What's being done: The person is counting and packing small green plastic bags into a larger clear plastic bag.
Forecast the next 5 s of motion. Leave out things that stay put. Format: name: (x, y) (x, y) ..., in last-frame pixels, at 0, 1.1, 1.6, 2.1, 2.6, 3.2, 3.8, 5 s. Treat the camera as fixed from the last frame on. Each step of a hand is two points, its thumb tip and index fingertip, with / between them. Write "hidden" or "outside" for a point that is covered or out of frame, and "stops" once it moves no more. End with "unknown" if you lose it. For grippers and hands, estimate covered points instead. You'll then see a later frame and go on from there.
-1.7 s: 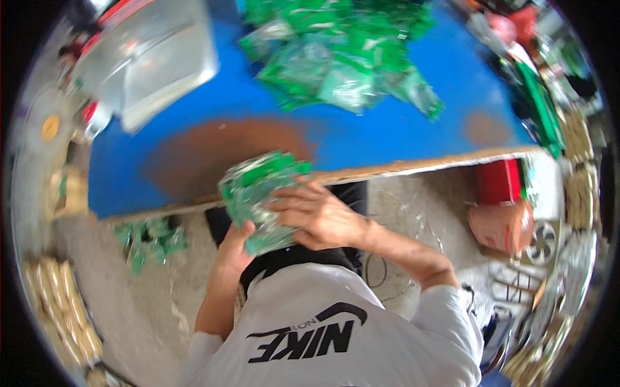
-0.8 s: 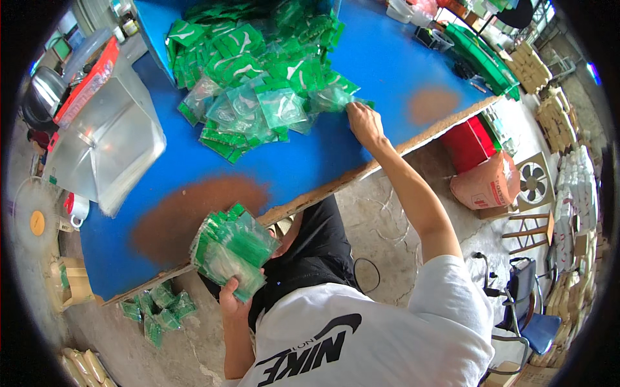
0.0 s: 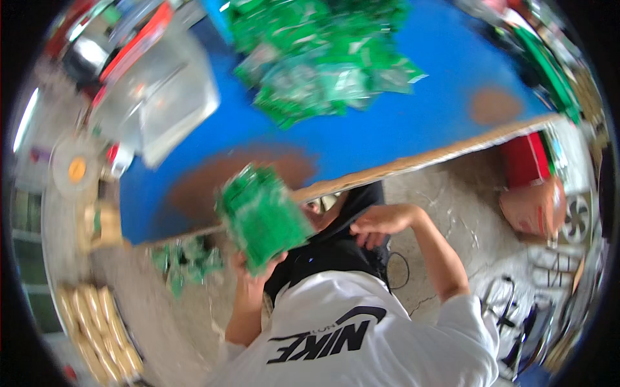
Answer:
stack of small green plastic bags: (262, 218) (264, 139) (276, 156) (261, 161) (287, 161) (332, 143) (316, 160) (290, 164)
large clear plastic bag: hidden hidden hidden hidden hidden (185, 104) (193, 104) (228, 157)
left hand: (232, 252)/(252, 221) (273, 172)/(254, 145) (281, 187)/(238, 143) (283, 181)/(257, 143) (250, 148)/(250, 138) (199, 104)/(194, 107) (181, 114)/(176, 123) (228, 148)/(227, 152)
right hand: (353, 227)/(355, 233) (265, 153)/(273, 134) (284, 175)/(290, 131) (269, 186)/(237, 124) (275, 166)/(276, 137) (347, 125)/(333, 123) (324, 151)/(318, 132) (278, 152)/(278, 147)

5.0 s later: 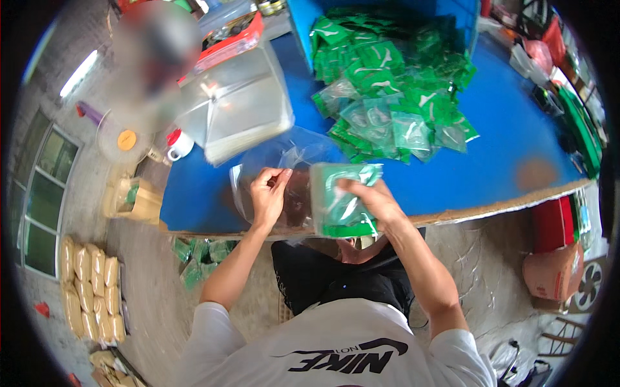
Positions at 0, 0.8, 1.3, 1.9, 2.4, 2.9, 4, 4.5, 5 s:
stack of small green plastic bags: (346, 198) (321, 201) (303, 232) (319, 209) (301, 191) (295, 199) (271, 201) (286, 192) (283, 194)
large clear plastic bag: (286, 179) (328, 203) (337, 213) (344, 200) (326, 195) (327, 213) (295, 221) (296, 220) (311, 212)
left hand: (288, 171)/(285, 174) (354, 137)/(371, 114) (378, 166)/(390, 145) (265, 195)/(296, 187) (264, 194)/(288, 188) (262, 205)/(272, 202) (240, 207)/(249, 206) (250, 193)/(259, 194) (248, 196)/(240, 180)
right hand: (340, 185)/(337, 181) (309, 181)/(311, 167) (287, 231)/(288, 213) (313, 192)/(312, 191) (342, 159)/(311, 172) (322, 177)/(299, 186) (307, 188)/(297, 201) (308, 206)/(297, 210) (312, 183)/(313, 198)

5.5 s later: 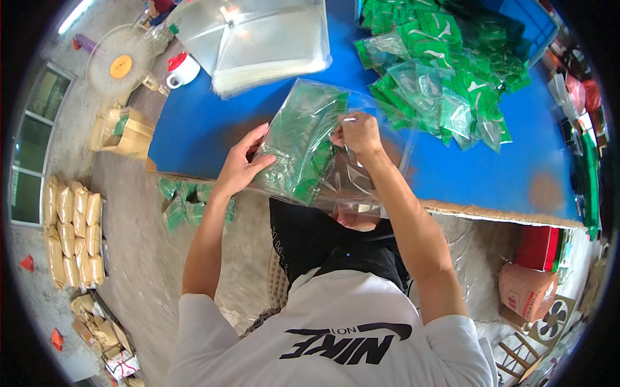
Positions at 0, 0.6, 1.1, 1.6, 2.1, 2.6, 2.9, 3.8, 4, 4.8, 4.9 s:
stack of small green plastic bags: (298, 138) (308, 134) (313, 127) (231, 112) (224, 120) stops
large clear plastic bag: (331, 150) (336, 150) (335, 162) (241, 140) (240, 145) stops
stack of small green plastic bags: hidden hidden hidden hidden (362, 182) (322, 181) (324, 186) (322, 193) (300, 194) (320, 208) (334, 202)
left hand: (276, 158)/(270, 125) (283, 143)/(278, 110) (326, 157)/(329, 129) (228, 139)/(240, 122) (357, 201)/(368, 206) (321, 202)/(322, 195) (326, 203)/(327, 192) (331, 211)/(330, 196) (309, 215)/(302, 194) (320, 237)/(320, 210) (327, 231)/(324, 205)
right hand: (336, 118)/(335, 127) (372, 144)/(360, 139) (432, 87)/(439, 74) (368, 123)/(381, 93) (385, 207)/(388, 181) (360, 166)/(365, 141) (365, 190)/(364, 166) (365, 209)/(363, 183) (360, 175)/(357, 154) (392, 202)/(391, 190) (380, 198)/(375, 196)

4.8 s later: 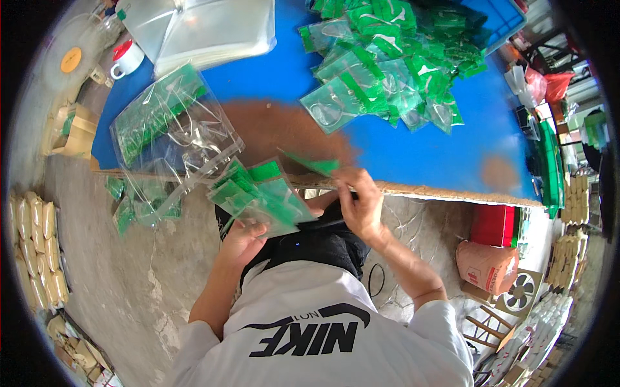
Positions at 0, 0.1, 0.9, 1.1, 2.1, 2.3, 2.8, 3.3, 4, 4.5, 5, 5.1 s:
stack of small green plastic bags: (260, 196) (273, 188) (267, 179) (263, 177) (261, 180) (266, 183) (267, 179) (255, 185) (270, 195) (262, 192) (257, 186) (261, 187)
left hand: (262, 227)/(260, 198) (269, 219)/(264, 193) (271, 203)/(271, 186) (264, 204)/(263, 184) (262, 206)/(260, 186) (263, 213)/(263, 191) (267, 207)/(272, 190) (254, 216)/(255, 189) (266, 227)/(274, 203) (262, 224)/(263, 197) (255, 216)/(252, 192) (258, 218)/(257, 193)
right hand: (334, 184)/(332, 172) (321, 181)/(315, 179) (311, 159)/(311, 148) (322, 129)/(345, 108) (320, 165)/(313, 137) (340, 139)/(348, 109) (382, 90)/(383, 74) (333, 142)/(332, 118) (337, 159)/(348, 132) (328, 159)/(329, 132) (312, 198)/(298, 169) (331, 186)/(330, 155)

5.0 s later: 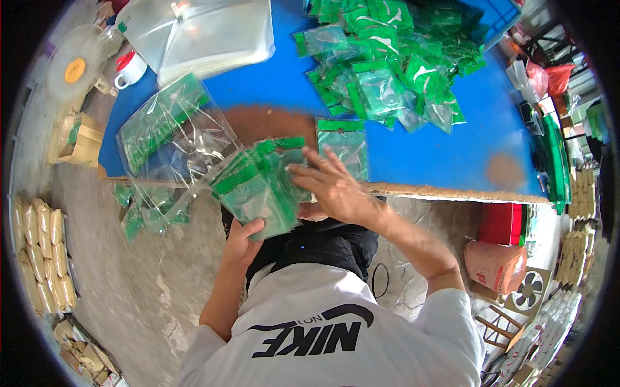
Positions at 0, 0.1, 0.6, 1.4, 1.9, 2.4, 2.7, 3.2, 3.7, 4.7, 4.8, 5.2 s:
stack of small green plastic bags: (260, 191) (264, 192) (280, 187) (275, 181) (267, 189) (251, 197) (246, 190) (251, 195) (263, 197) (262, 178) (258, 184) (257, 187)
left hand: (258, 221)/(255, 197) (261, 222)/(260, 198) (274, 222)/(277, 200) (270, 224)/(275, 198) (263, 223)/(271, 199) (248, 230)/(252, 203) (238, 229)/(241, 203) (235, 231)/(249, 207) (254, 229)/(260, 204) (239, 213)/(255, 191) (236, 216)/(250, 193) (253, 220)/(256, 195)
right hand: (315, 201)/(299, 173) (333, 189)/(331, 159) (348, 139)/(345, 121) (321, 173)/(321, 161) (322, 172)/(312, 151) (299, 207)/(282, 185) (294, 197)/(284, 170) (298, 213)/(303, 153) (347, 101)/(360, 86) (344, 109)/(358, 99) (326, 124)/(344, 106) (299, 159)/(313, 140)

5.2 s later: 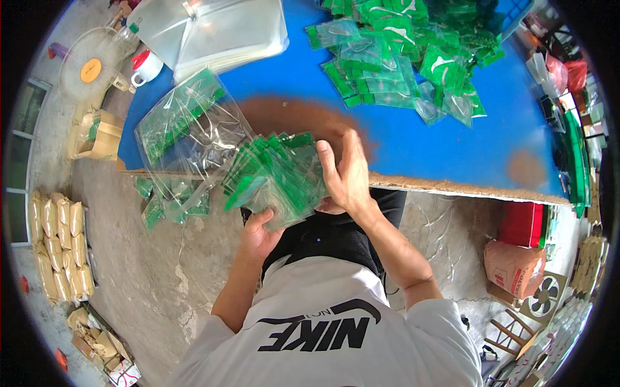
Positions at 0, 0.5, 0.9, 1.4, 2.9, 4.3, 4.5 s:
stack of small green plastic bags: (179, 115) (179, 115) (179, 115) (179, 115) (179, 115) (208, 129) (205, 118)
large clear plastic bag: (194, 138) (194, 138) (194, 138) (194, 138) (194, 138) (241, 136) (246, 130)
stack of small green plastic bags: (275, 179) (288, 117) (300, 122) (299, 119) (325, 158) (300, 141) (300, 143)
left hand: (271, 211)/(275, 187) (304, 167)/(288, 127) (308, 164)/(290, 117) (305, 152)/(270, 94) (300, 157)/(303, 141) (256, 132)/(257, 128) (260, 118)/(257, 111)
right hand: (316, 152)/(330, 133) (306, 168)/(339, 81) (308, 158)/(332, 97) (308, 160)/(323, 106) (325, 182)/(359, 125) (318, 129)/(309, 120) (302, 133)/(300, 125)

